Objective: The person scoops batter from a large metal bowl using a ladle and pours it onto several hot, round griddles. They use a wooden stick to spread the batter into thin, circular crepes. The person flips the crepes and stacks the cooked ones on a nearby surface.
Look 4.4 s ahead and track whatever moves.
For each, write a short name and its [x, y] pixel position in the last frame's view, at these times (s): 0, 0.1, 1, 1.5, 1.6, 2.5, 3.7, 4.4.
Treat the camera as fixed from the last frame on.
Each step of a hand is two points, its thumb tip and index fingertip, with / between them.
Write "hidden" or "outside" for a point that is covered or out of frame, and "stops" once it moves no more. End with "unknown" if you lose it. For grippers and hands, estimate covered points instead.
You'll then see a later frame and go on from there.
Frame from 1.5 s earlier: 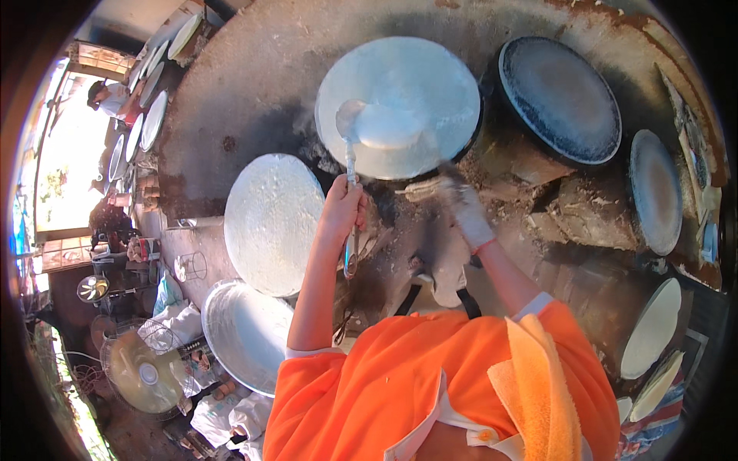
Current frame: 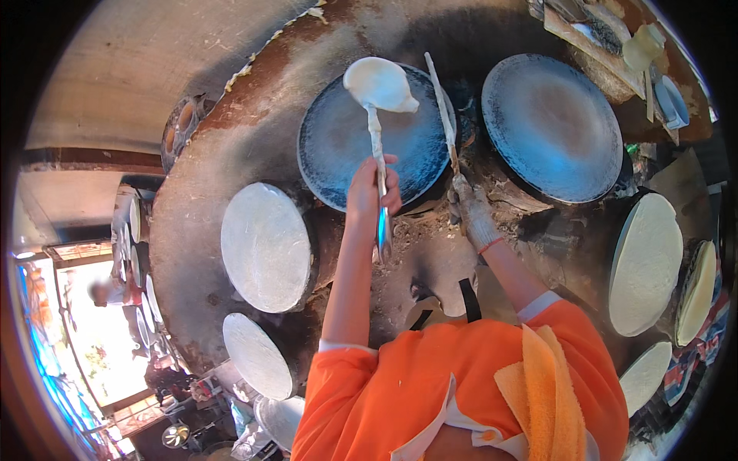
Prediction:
long-handled metal ladle: [376, 141] [374, 130] [290, 156] [285, 192] [289, 187] [305, 140] [265, 242] [270, 305]
flat batter spreader with wooden handle: [449, 133] [447, 133] [415, 117] [417, 111] [396, 115] [375, 154] [359, 208] [383, 208]
left hand: [370, 161]/[381, 155] [377, 156]/[373, 142] [296, 178]/[299, 168] [310, 223]/[291, 192] [310, 221]/[291, 191] [315, 158]/[306, 143] [279, 274]/[279, 256] [307, 342]/[286, 316]
right hand: [453, 181]/[451, 187] [456, 182]/[453, 186] [436, 158]/[432, 148] [450, 140]/[453, 137] [429, 152]/[433, 143] [414, 170]/[406, 157] [360, 247]/[360, 255] [388, 244]/[385, 242]

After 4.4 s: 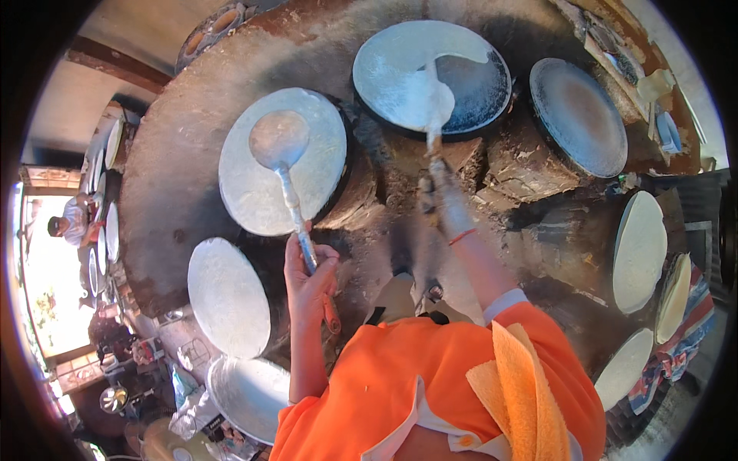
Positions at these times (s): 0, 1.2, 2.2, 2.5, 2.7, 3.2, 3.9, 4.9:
long-handled metal ladle: [293, 207] [397, 147] [419, 108] [397, 102] [384, 108] [398, 57] [394, 111] [557, 103]
flat batter spreader with wooden handle: [435, 136] [457, 145] [498, 119] [487, 110] [449, 106] [463, 115] [430, 107] [538, 126]
left hand: [333, 263]/[309, 228] [423, 192]/[407, 168] [426, 147]/[426, 128] [406, 134]/[407, 120] [395, 135]/[395, 122] [403, 68]/[404, 69] [391, 125]/[399, 124] [534, 119]/[552, 123]
right hand: [433, 171]/[425, 172] [501, 182]/[498, 184] [513, 148]/[507, 140] [501, 153]/[497, 144] [477, 146]/[474, 140] [502, 147]/[495, 138] [447, 144]/[439, 133] [598, 201]/[611, 195]

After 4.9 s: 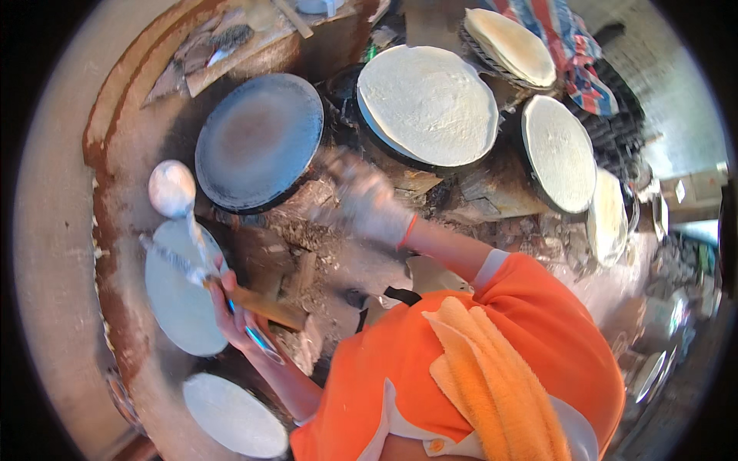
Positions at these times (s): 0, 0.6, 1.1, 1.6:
long-handled metal ladle: [202, 248] [289, 155] [327, 138] [354, 124]
flat batter spreader with wooden handle: [219, 285] [290, 198] [322, 158] [357, 148]
thin round cooked crepe: [428, 105] [431, 91] [481, 42] [501, 55]
left hand: [213, 288]/[220, 261] [285, 202]/[300, 175] [325, 161]/[332, 150] [349, 152]/[361, 140]
right hand: [315, 213]/[326, 167] [426, 89]/[430, 88] [508, 13]/[511, 16] [550, 78]/[545, 80]

